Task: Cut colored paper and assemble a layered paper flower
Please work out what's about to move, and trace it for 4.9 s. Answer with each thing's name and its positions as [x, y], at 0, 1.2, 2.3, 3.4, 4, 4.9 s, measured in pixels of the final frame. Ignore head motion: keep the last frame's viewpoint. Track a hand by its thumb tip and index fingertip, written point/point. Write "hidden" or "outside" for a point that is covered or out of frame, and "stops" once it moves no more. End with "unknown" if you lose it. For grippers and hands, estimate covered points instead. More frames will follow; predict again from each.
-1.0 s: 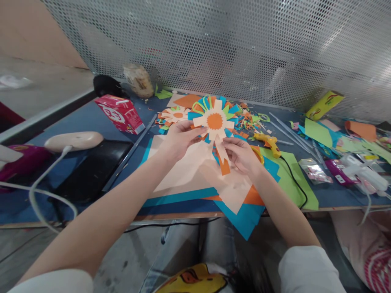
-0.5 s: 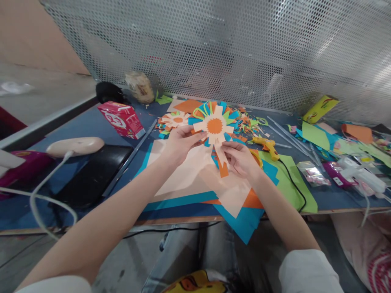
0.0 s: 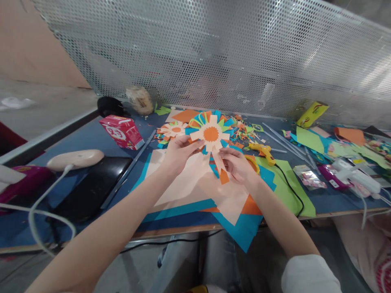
layered paper flower with ribbon tails: [211, 135] [212, 136] [213, 138] [213, 138] [211, 136] [221, 157]
left hand: [205, 142]/[201, 141] [205, 143]/[201, 142] [209, 144]/[205, 139] [207, 144]/[204, 139] [206, 143]/[202, 139] [209, 155]/[210, 153]

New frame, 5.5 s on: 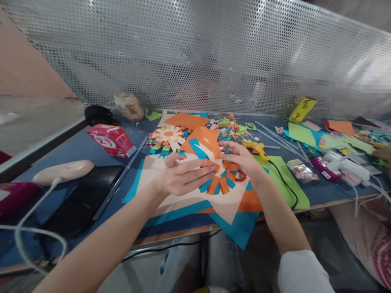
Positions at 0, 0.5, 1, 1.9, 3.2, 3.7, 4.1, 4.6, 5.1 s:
layered paper flower with ribbon tails: [218, 169] [219, 171] [219, 171] [201, 140] [191, 134] [194, 135] [197, 134] [214, 167] [215, 170]
left hand: [198, 173]/[217, 176] [199, 172]/[215, 175] [207, 177]/[218, 180] [199, 146]/[196, 146] [191, 143]/[189, 144] [192, 142]/[188, 141] [193, 142]/[190, 138] [204, 171]/[207, 171] [207, 177]/[205, 175]
right hand: [220, 156]/[217, 146] [218, 159]/[216, 145] [217, 161]/[216, 145] [213, 155]/[218, 144] [211, 159]/[213, 146] [212, 157]/[216, 145] [210, 158]/[215, 147] [230, 140]/[223, 140] [216, 158]/[217, 147]

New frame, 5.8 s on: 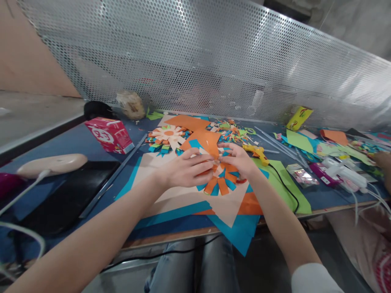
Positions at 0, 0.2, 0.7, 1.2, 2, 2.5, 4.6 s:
layered paper flower with ribbon tails: [218, 170] [218, 170] [218, 170] [213, 154] [191, 128] [191, 128] [176, 119]
red and yellow handled scissors: [241, 175] [241, 175] [241, 175] [241, 175] [241, 175] [241, 175] [234, 145]
left hand: [210, 171]/[213, 173] [210, 171]/[210, 174] [211, 172]/[212, 176] [200, 154]/[204, 152] [189, 135]/[186, 135] [189, 135]/[185, 134] [173, 124]/[167, 128]
right hand: [218, 159]/[218, 147] [218, 158]/[217, 147] [214, 159]/[216, 148] [227, 142]/[225, 142] [213, 155]/[214, 152] [214, 155]/[212, 160] [222, 150]/[232, 149]

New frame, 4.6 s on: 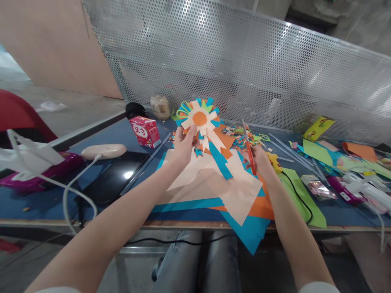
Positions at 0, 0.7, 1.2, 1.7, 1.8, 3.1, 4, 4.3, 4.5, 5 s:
layered paper flower with ribbon tails: [200, 122] [223, 154] [222, 157] [221, 160] [221, 159] [228, 146] [229, 145] [228, 144] stops
red and yellow handled scissors: [249, 149] [238, 154] [230, 154] [231, 154] [231, 153] [254, 148] [257, 148] [255, 149] stops
left hand: [197, 126]/[192, 129] [223, 147]/[221, 146] [224, 150]/[222, 152] [224, 155]/[220, 152] [224, 155]/[219, 152] [230, 166]/[224, 157] [232, 164]/[221, 162] [230, 158]/[224, 158] [228, 157]/[222, 159] [228, 157]/[216, 159]
right hand: [237, 153]/[246, 153] [224, 158]/[236, 153] [222, 164]/[230, 156] [221, 162]/[230, 156] [221, 162]/[230, 156] [240, 147]/[247, 151] stops

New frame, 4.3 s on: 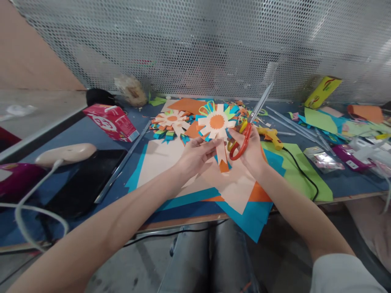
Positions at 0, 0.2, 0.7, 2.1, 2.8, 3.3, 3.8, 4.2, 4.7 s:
layered paper flower with ribbon tails: [217, 124] [216, 123] [215, 122] [220, 123] [216, 127] [216, 138] [212, 134] [216, 133] [216, 134]
red and yellow handled scissors: [249, 125] [247, 125] [247, 124] [252, 123] [248, 123] [251, 128] [270, 199] [268, 191] [263, 185]
left hand: [221, 141]/[214, 142] [218, 140]/[212, 144] [219, 140]/[204, 144] [226, 148]/[219, 145] [228, 152]/[221, 152] [227, 149]/[223, 153] [226, 141]/[220, 145] [232, 139]/[228, 145] [231, 140]/[228, 145]
right hand: [228, 127]/[236, 128] [229, 126]/[237, 127] [227, 126]/[238, 130] [231, 126]/[241, 129] [228, 128]/[240, 130] [238, 133]/[252, 130] [264, 204]/[272, 222] [257, 188]/[269, 207] [259, 179]/[266, 208]

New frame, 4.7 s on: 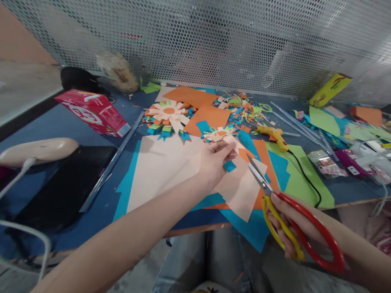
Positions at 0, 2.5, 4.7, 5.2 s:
red and yellow handled scissors: [274, 198] hidden hidden [276, 184]

